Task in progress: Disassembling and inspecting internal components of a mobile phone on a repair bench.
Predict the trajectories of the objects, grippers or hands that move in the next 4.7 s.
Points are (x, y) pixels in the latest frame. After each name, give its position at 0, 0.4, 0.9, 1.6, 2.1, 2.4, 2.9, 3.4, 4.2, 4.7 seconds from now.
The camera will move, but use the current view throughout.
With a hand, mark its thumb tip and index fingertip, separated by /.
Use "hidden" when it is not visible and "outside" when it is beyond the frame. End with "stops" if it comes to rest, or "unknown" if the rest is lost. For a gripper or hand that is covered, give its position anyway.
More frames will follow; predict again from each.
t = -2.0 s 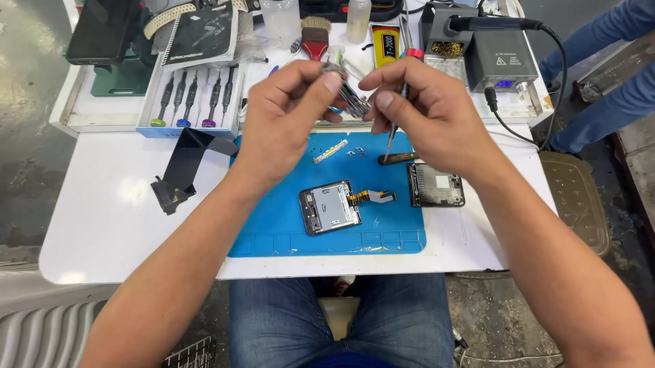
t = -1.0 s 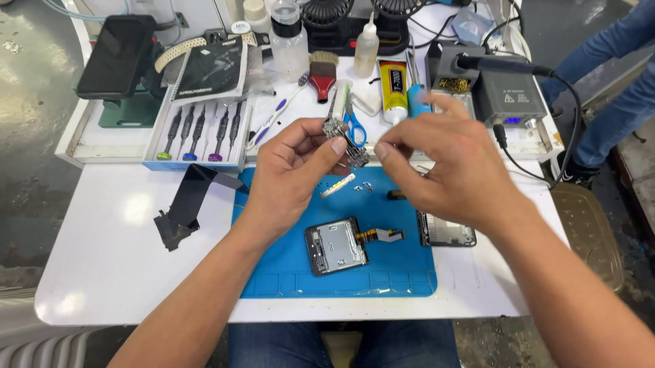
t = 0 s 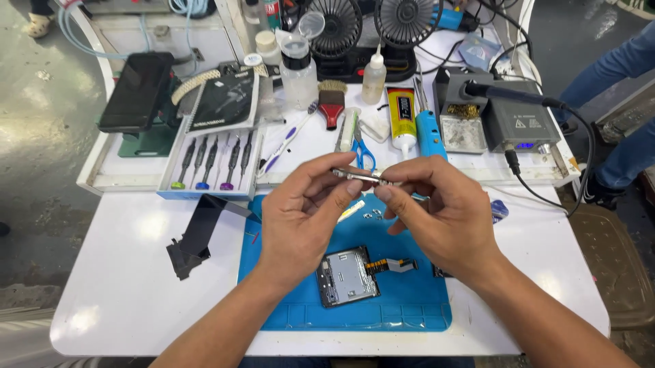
metal phone hinge assembly: (364, 178) (358, 178) (360, 176) (366, 186) (370, 182) (370, 183) (372, 180) (366, 179) (349, 177) (356, 174)
left hand: (355, 188)/(354, 156) (354, 189)/(350, 145) (346, 191)/(341, 140) (354, 193)/(349, 184) (351, 187)/(354, 178) (346, 182)/(357, 182) (354, 188)/(357, 179) (354, 186)/(351, 178) (346, 177)/(346, 167) (345, 174)/(341, 180)
right hand: (382, 194)/(388, 179) (376, 202)/(384, 177) (379, 196)/(385, 173) (376, 204)/(375, 199) (379, 201)/(377, 204) (379, 202)/(379, 205) (380, 200)/(382, 204) (372, 197)/(377, 199) (366, 210)/(366, 190) (378, 193)/(376, 196)

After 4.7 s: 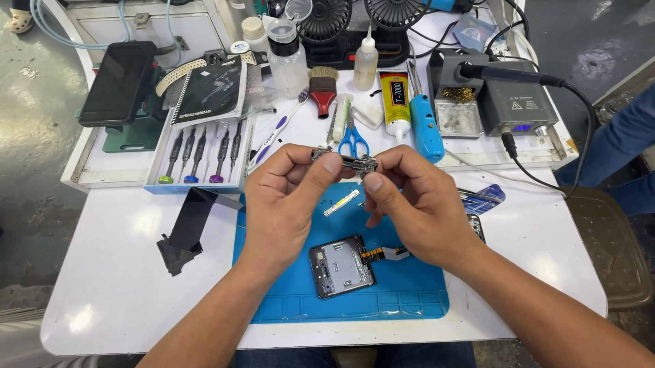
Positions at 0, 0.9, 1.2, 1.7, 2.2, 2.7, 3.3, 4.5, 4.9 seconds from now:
metal phone hinge assembly: (346, 162) (356, 161) (364, 160) (385, 167) (384, 171) (363, 169) (364, 172) (365, 179) (366, 173)
left hand: (334, 162)/(330, 168) (335, 165)/(343, 168) (340, 170)/(349, 175) (374, 193)/(385, 194) (379, 197)/(387, 200) (361, 185)/(363, 175) (363, 192)/(366, 166) (363, 193)/(374, 172) (357, 187)/(369, 171)
right hand: (369, 180)/(367, 183) (390, 169)/(387, 175) (402, 166)/(391, 165) (414, 150)/(399, 153) (413, 149)/(397, 154) (386, 163)/(388, 171) (383, 167)/(387, 174) (384, 166)/(381, 187) (388, 163)/(377, 175)

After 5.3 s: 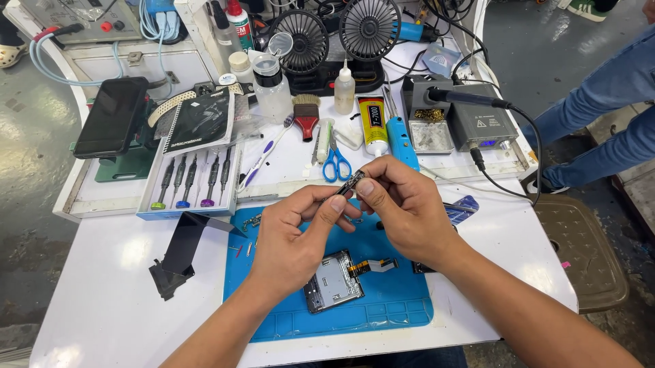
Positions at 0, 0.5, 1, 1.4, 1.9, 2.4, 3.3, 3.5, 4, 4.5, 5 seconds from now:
metal phone hinge assembly: (347, 188) (347, 190) (344, 198) (337, 179) (328, 178) (339, 202) (343, 197) (375, 225) (374, 259) (375, 253) (375, 248)
phone half with battery and grey plate: (333, 282) (333, 282) (333, 282) (333, 282) (333, 282) (333, 282) (333, 282) (333, 282) (322, 287) (327, 234) (309, 161)
black and orange flex cable: (372, 266) (372, 266) (372, 266) (372, 266) (372, 266) (372, 266) (372, 266) (372, 266) (372, 266) (336, 233) (313, 174)
left hand: (340, 199)/(356, 195) (338, 198)/(356, 198) (345, 206)/(358, 200) (341, 205)/(330, 154) (315, 184)/(313, 150) (329, 197)/(344, 187) (324, 198)/(335, 178) (319, 271)/(325, 241) (325, 322)/(308, 272) (285, 269)/(298, 230) (257, 143)/(320, 110)
right hand: (367, 179)/(357, 188) (363, 179)/(348, 189) (357, 188)/(357, 190) (364, 177)/(358, 163) (356, 190)/(352, 175) (354, 184)/(356, 172) (363, 185)/(365, 176) (396, 224)/(399, 211) (387, 271)/(388, 260) (353, 259)/(356, 264) (374, 165)/(382, 160)

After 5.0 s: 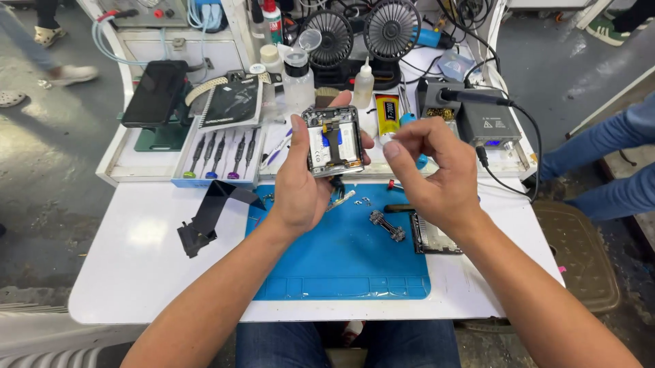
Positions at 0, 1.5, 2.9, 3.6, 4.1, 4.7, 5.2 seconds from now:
phone half with battery and grey plate: (334, 141) (347, 170) (351, 177) (315, 136) (323, 141) (305, 138) (346, 140)
black and orange flex cable: (334, 155) (365, 193) (394, 161) (417, 145) (428, 149) (382, 125) hidden
left hand: (296, 118)/(347, 96) (323, 137)/(370, 139) (334, 142)/(374, 156) (311, 122)/(318, 122) (328, 135)/(330, 123) (298, 141)/(303, 123) (340, 147)/(336, 121)
right hand: (392, 145)/(398, 142) (383, 193)/(355, 191) (422, 145)/(425, 141) (417, 132)/(413, 139) (432, 139)/(428, 138) (387, 117)/(381, 115) (373, 140)/(369, 140)

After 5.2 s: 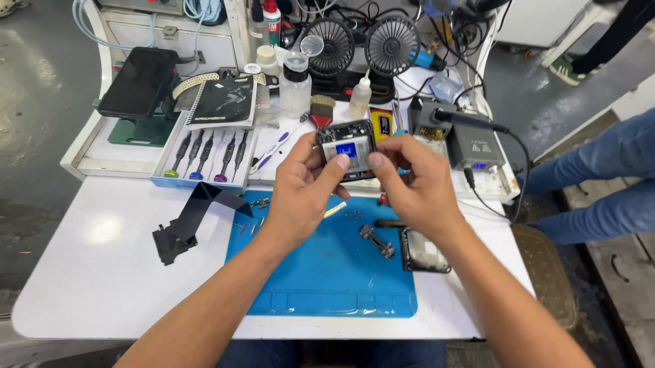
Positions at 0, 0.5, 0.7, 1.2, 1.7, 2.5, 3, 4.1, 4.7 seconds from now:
phone half with battery and grey plate: (348, 151) (362, 156) (364, 156) (354, 154) (366, 162) (370, 163) (369, 162) (359, 165) (346, 197)
left hand: (346, 157)/(343, 131) (350, 158)/(348, 121) (349, 160)/(348, 127) (354, 161)/(339, 152) (371, 169)/(366, 148) (373, 173)/(370, 151) (371, 172)/(368, 150) (377, 185)/(364, 137) (331, 189)/(348, 175)
right hand: (378, 154)/(373, 153) (392, 158)/(387, 160) (391, 159)/(384, 159) (375, 174)/(386, 137) (394, 161)/(400, 125) (389, 159)/(383, 148) (387, 159)/(381, 147) (403, 154)/(388, 144) (441, 165)/(428, 177)

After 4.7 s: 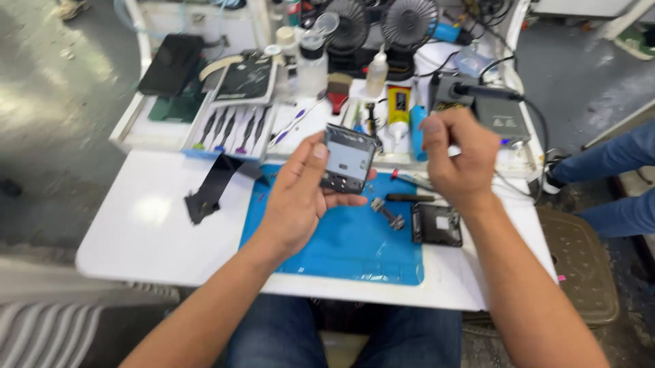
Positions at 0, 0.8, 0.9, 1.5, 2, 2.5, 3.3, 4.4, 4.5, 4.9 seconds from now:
metal phone hinge assembly: (388, 214) (388, 214) (388, 214) (388, 214) (388, 214) (385, 205) (378, 211) (337, 135) (340, 137) (345, 141)
phone half with battery and grey plate: (346, 159) (292, 235) (305, 246) (320, 229) stops
tiny metal bracket: (366, 179) (366, 179) (366, 179) (366, 179) (366, 179) (366, 179) (366, 179) hidden hidden (374, 136)
left hand: (325, 148)/(346, 136) (315, 266)/(280, 213) (327, 275)/(297, 220) (327, 252)/(327, 214) (331, 254)/(325, 212) (330, 253)/(325, 214) (331, 237)/(328, 210) (335, 130)/(341, 119) (338, 132)/(345, 122) (345, 138)/(351, 125)
right hand: (436, 120)/(427, 135) (395, 216)/(394, 200) (391, 221)/(394, 202) (451, 165)/(438, 154) (430, 220)/(435, 192) (392, 221)/(378, 187) (379, 211)/(381, 201) (371, 176)/(368, 174) (369, 176)/(370, 174) (380, 138)/(379, 139)

